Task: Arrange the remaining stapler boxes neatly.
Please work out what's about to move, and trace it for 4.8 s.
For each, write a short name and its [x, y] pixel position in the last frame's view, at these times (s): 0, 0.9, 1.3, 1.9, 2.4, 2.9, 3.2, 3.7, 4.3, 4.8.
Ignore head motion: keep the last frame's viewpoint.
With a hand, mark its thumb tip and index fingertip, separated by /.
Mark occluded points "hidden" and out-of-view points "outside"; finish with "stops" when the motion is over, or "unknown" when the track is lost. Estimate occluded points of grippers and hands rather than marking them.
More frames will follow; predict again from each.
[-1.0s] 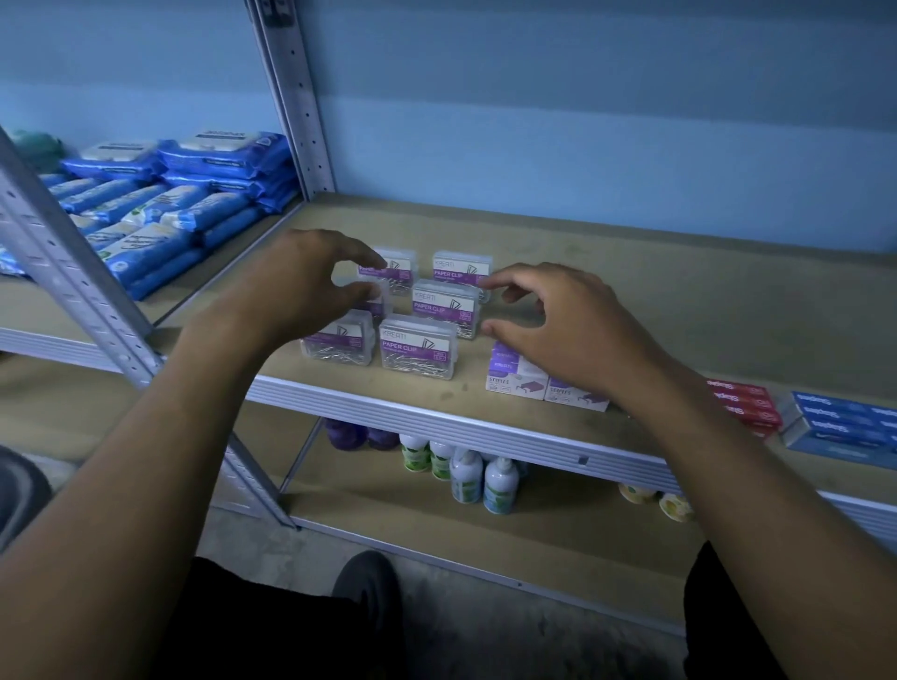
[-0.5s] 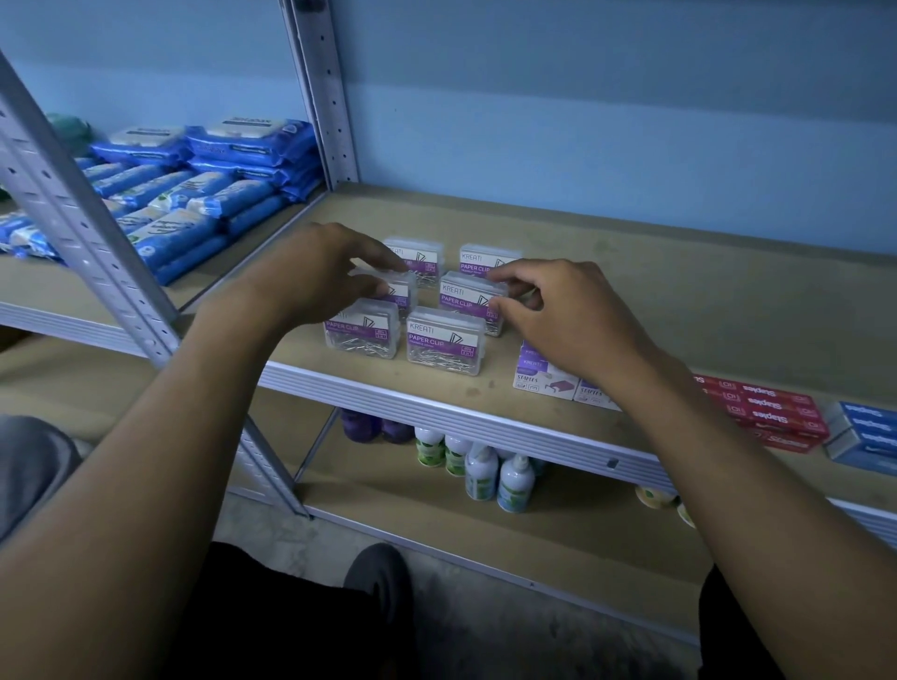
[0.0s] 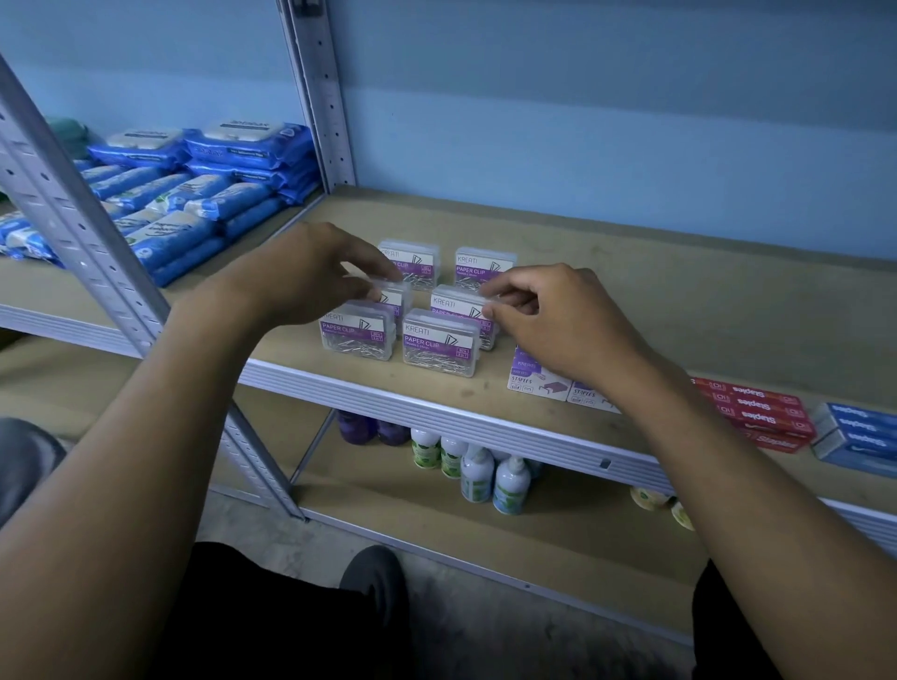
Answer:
clear paper clip box with purple label: [356, 331] [360, 331] [368, 332] [377, 333] stops
left hand: [377, 289]/[405, 274] [367, 354]/[412, 285] [376, 346]/[415, 289] [379, 341]/[409, 283] [375, 343]/[404, 287] [376, 346]/[405, 285] [384, 350]/[408, 283] [404, 246]/[403, 227] [419, 257]/[422, 236] [408, 252]/[418, 243]
right hand: [490, 303]/[484, 292] [442, 342]/[454, 296] [443, 353]/[450, 300] [451, 354]/[447, 295] [447, 360]/[444, 295] [444, 360]/[445, 299] [437, 363]/[443, 289] [484, 272]/[488, 239] [500, 273]/[495, 252] [496, 275]/[491, 258]

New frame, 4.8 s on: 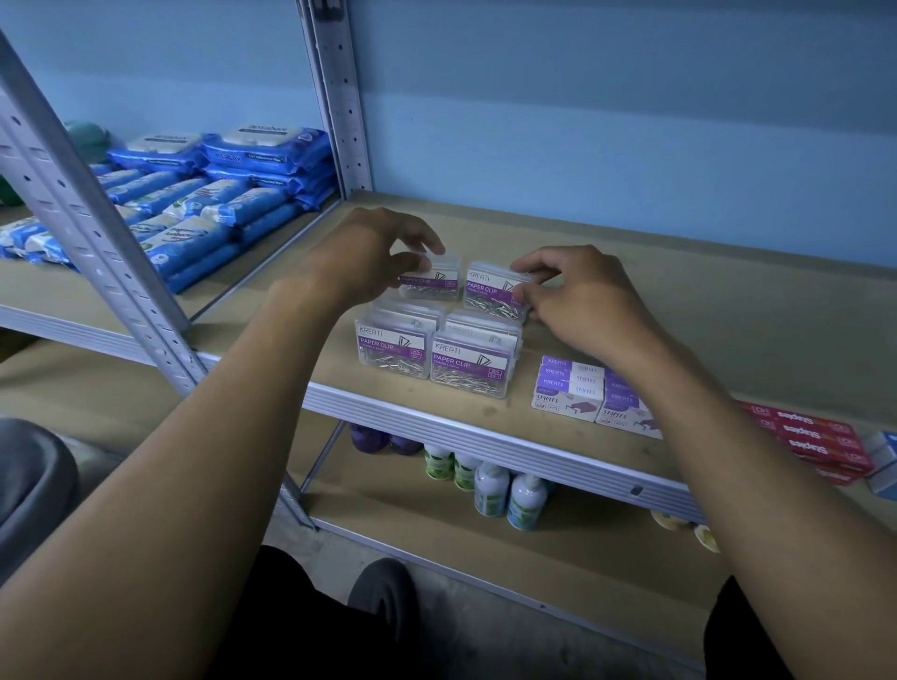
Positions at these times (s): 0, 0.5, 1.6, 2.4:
clear paper clip box with purple label: [429, 279] [427, 284] [418, 301] [419, 301]
clear paper clip box with purple label: [498, 292] [497, 298] [491, 315] [494, 314]
left hand: [427, 261]/[438, 252] [415, 272]/[435, 260] [422, 362]/[453, 289] [423, 376]/[452, 260]
right hand: [519, 287]/[513, 269] [519, 293]/[511, 274] [464, 373]/[484, 299] [493, 356]/[514, 259]

